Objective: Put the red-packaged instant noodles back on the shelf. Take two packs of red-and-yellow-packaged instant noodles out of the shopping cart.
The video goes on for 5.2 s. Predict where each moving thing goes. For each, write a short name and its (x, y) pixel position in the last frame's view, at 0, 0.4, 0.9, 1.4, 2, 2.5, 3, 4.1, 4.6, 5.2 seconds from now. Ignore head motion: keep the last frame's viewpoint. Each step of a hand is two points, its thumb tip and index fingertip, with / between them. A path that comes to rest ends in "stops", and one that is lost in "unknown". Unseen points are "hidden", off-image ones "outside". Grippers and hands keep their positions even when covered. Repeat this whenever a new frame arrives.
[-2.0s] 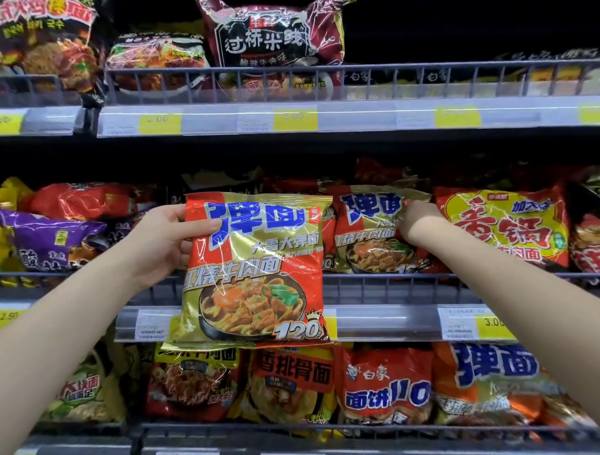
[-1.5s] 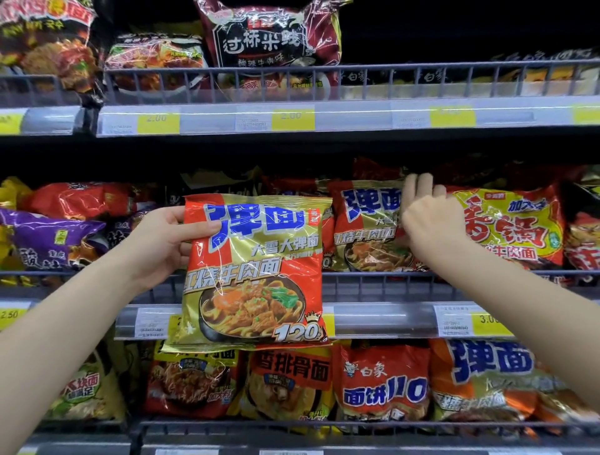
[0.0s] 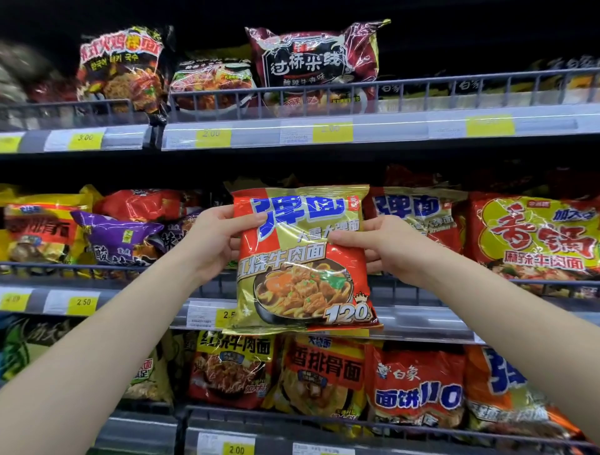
red and gold beef noodle pack: (302, 258) (330, 233) (349, 217) (341, 231) (340, 232) (340, 233) (337, 226) hidden hidden hidden
left hand: (269, 218)/(269, 215) (247, 208)/(271, 217) (258, 266)/(268, 251) (258, 267)/(269, 252) (258, 269)/(269, 254) (259, 269)/(269, 256) (245, 266)/(251, 245) unknown
right hand: (326, 239)/(331, 240) (355, 219)/(357, 225) (364, 200)/(378, 206) (354, 222)/(368, 219) (351, 223)/(379, 225) (358, 225)/(386, 231) (292, 251)/(296, 238) outside unknown

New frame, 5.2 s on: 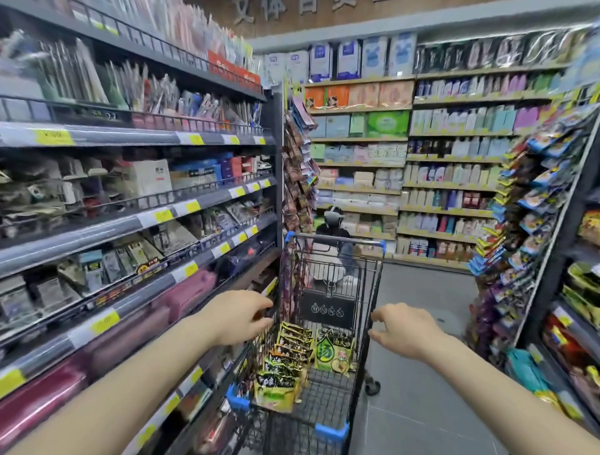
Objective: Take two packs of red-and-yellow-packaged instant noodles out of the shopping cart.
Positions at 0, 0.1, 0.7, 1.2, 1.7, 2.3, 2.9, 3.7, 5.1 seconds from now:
gold and black noodle pack with green drop logo: (334, 354) (334, 354) (334, 354) (334, 354) (334, 354) (333, 353) (328, 355) (336, 340) (344, 314)
left hand: (275, 313)/(276, 298) (270, 305)/(270, 294) (287, 276)/(290, 268) (295, 276)/(296, 273) (291, 299)/(288, 302) (288, 311)/(287, 311) (289, 310)/(288, 311) (308, 318)/(312, 315) (332, 332)/(329, 331)
right hand: (367, 324)/(371, 320) (355, 315)/(361, 312) (336, 285)/(337, 278) (332, 283)/(335, 279) (338, 320)/(341, 318) (339, 351)/(349, 351) (334, 351)/(338, 352) (341, 331)/(343, 331) (349, 309)/(349, 306)

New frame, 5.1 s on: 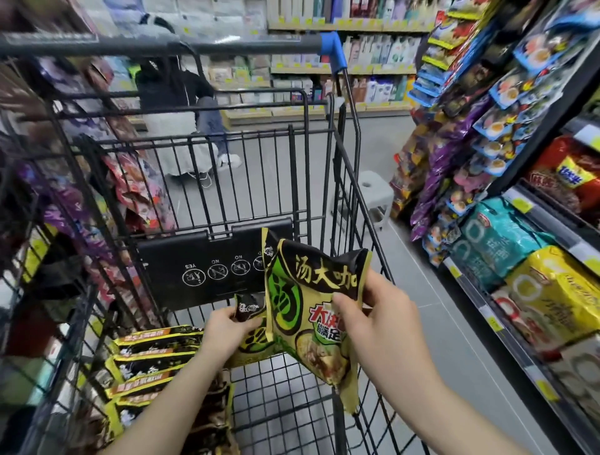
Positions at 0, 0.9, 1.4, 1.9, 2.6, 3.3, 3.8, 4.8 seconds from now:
gold and black noodle pack with yellow drop logo: (255, 330) (90, 168) hidden hidden hidden hidden hidden hidden
left hand: (265, 320)/(257, 318) (27, 89)/(108, 140) unknown

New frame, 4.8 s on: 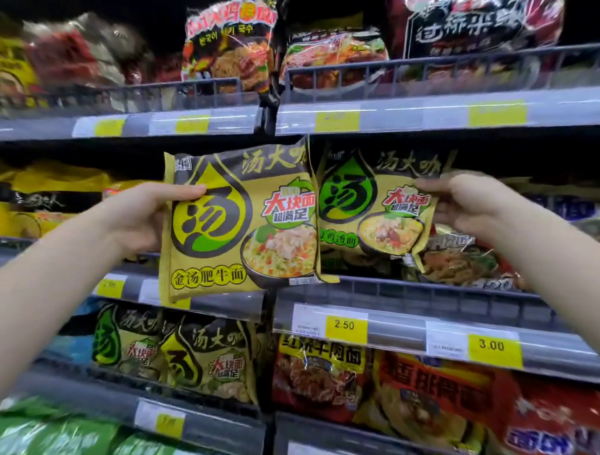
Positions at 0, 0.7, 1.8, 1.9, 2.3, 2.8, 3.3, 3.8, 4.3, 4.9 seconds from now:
gold and black noodle pack with green drop logo: (378, 205) (348, 229) (378, 210) (378, 210) (378, 210) hidden hidden hidden hidden hidden
gold and black noodle pack with yellow drop logo: (241, 220) (219, 228) (285, 238) (299, 229) (346, 208) (339, 232) (340, 233) (333, 237) (330, 235) hidden
left hand: (211, 195)/(218, 205) (189, 199)/(199, 205) (253, 202)/(262, 212) (239, 181)/(266, 206) (261, 251)/(277, 239) (269, 263)/(278, 245) (269, 267)/(276, 252) (274, 275)/(280, 253) (146, 312)/(149, 297) outside
right hand: (410, 188)/(414, 183) (376, 214)/(387, 205) (330, 225)/(325, 228) (339, 217)/(335, 218) (377, 201)/(375, 201) (363, 226)/(370, 225) (360, 230)/(388, 218) (356, 246)/(373, 191) (192, 323)/(184, 303) outside

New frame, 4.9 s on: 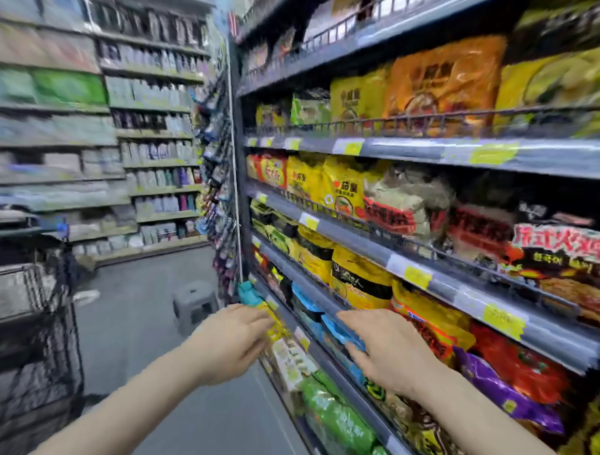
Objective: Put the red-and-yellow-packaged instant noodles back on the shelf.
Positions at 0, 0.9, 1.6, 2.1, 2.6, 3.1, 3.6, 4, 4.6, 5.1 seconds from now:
right hand: (350, 348)/(341, 329) outside outside outside outside outside outside outside outside outside

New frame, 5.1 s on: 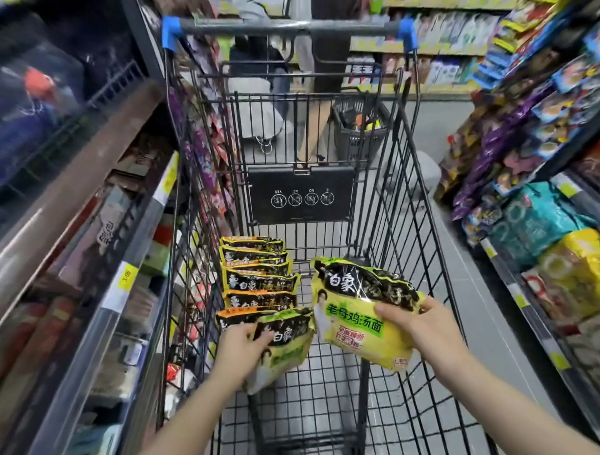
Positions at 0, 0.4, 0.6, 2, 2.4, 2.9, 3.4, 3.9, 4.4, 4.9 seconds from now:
yellow-green chicken soup noodle pack: (366, 312) (440, 247) (591, 194) hidden hidden hidden hidden hidden hidden hidden
yellow-green chicken soup noodle pack: (279, 347) (292, 254) (339, 196) hidden hidden hidden hidden hidden hidden hidden
left hand: (274, 330)/(267, 345) (264, 218)/(233, 236) (309, 129)/(288, 143) unknown
right hand: (376, 310)/(385, 302) (466, 236)/(474, 231) outside unknown

